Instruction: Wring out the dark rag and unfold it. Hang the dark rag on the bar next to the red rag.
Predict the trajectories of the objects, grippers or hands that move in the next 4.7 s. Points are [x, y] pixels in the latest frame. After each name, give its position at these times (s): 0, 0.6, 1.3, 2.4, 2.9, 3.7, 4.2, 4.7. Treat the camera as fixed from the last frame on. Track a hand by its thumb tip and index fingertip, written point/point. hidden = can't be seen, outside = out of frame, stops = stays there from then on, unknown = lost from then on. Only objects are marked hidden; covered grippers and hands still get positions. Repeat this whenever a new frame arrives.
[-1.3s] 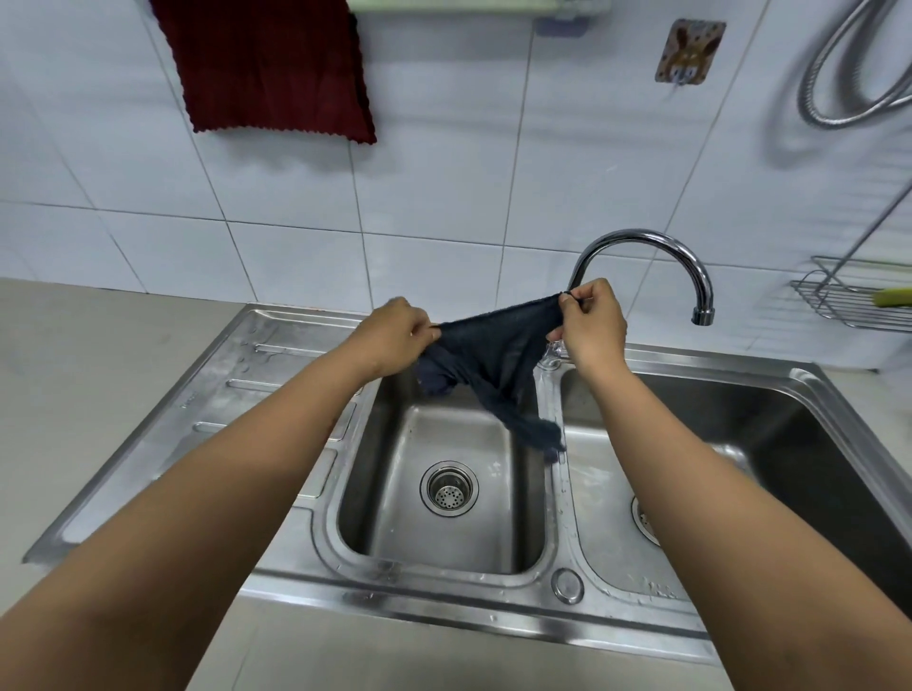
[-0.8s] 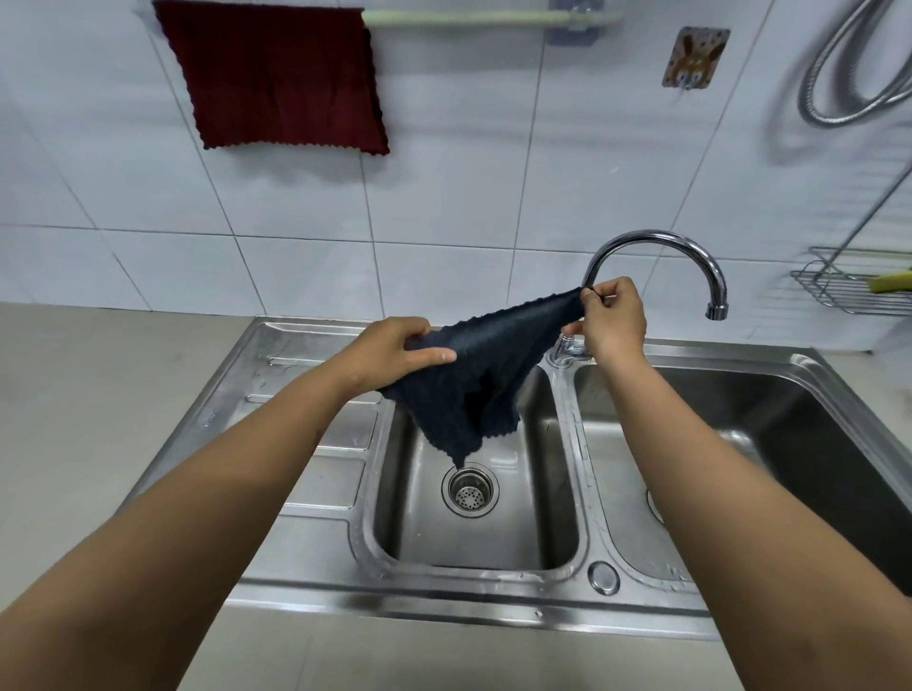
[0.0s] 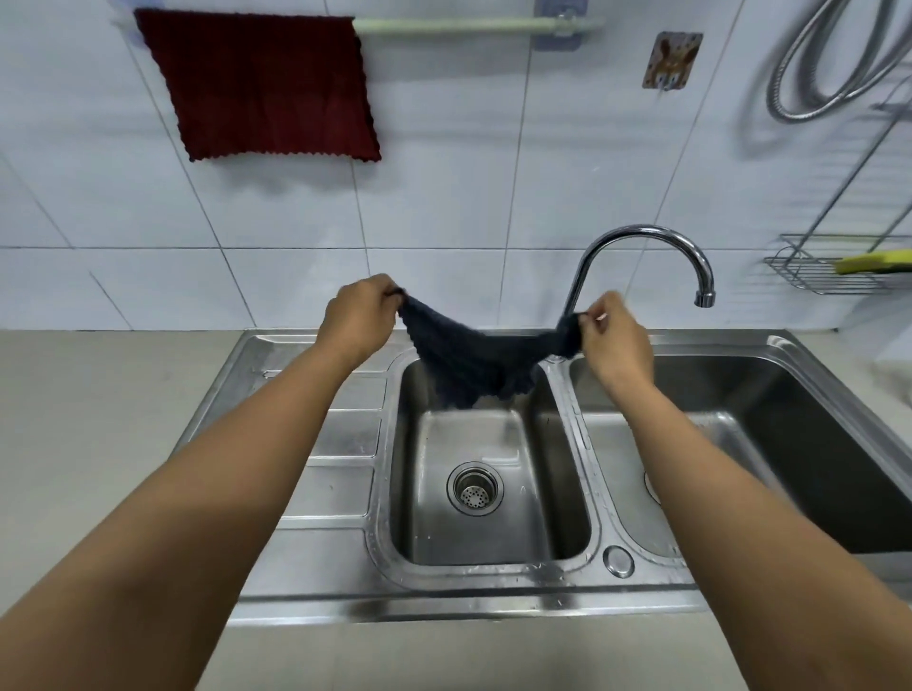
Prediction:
dark blue rag: [482, 360] [484, 362] [442, 254] [440, 83] [442, 87] stops
left hand: [394, 294]/[394, 301] [372, 295]/[361, 305] [316, 152]/[312, 158] outside [388, 1]/[372, 10] [377, 17]/[375, 12] [356, 42]/[370, 12] [410, 137]/[410, 174]
right hand: [598, 308]/[598, 314] [608, 310]/[613, 320] [572, 161]/[561, 180] [497, 16]/[513, 16] outside [504, 9]/[517, 16] [508, 16]/[515, 15] [517, 106]/[536, 119]

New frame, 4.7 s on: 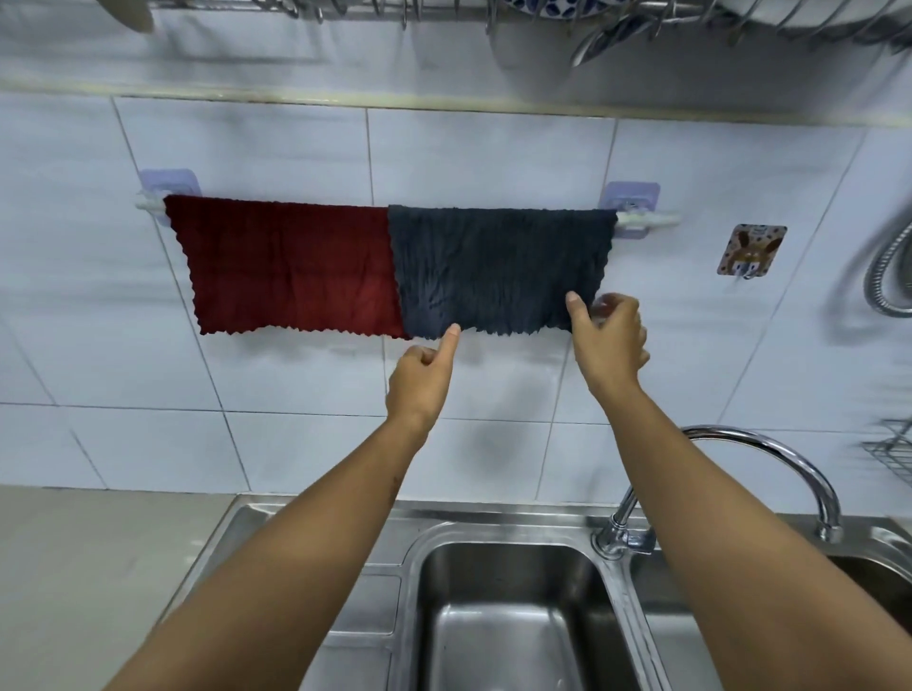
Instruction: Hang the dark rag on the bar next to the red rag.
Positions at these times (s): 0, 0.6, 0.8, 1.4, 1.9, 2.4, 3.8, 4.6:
left hand: [455, 324]/[451, 357] [453, 321]/[448, 316] [454, 316]/[443, 308] [412, 311]/[408, 308] [399, 315]/[388, 308] [380, 313]/[385, 322] [393, 317]/[392, 337] [388, 328]/[386, 344]
right hand: [579, 293]/[598, 302] [594, 304]/[605, 317] [604, 309]/[608, 313] [607, 314]/[617, 323] [609, 317]/[621, 325] [609, 320]/[612, 339] [602, 324]/[599, 343] [600, 334]/[595, 340]

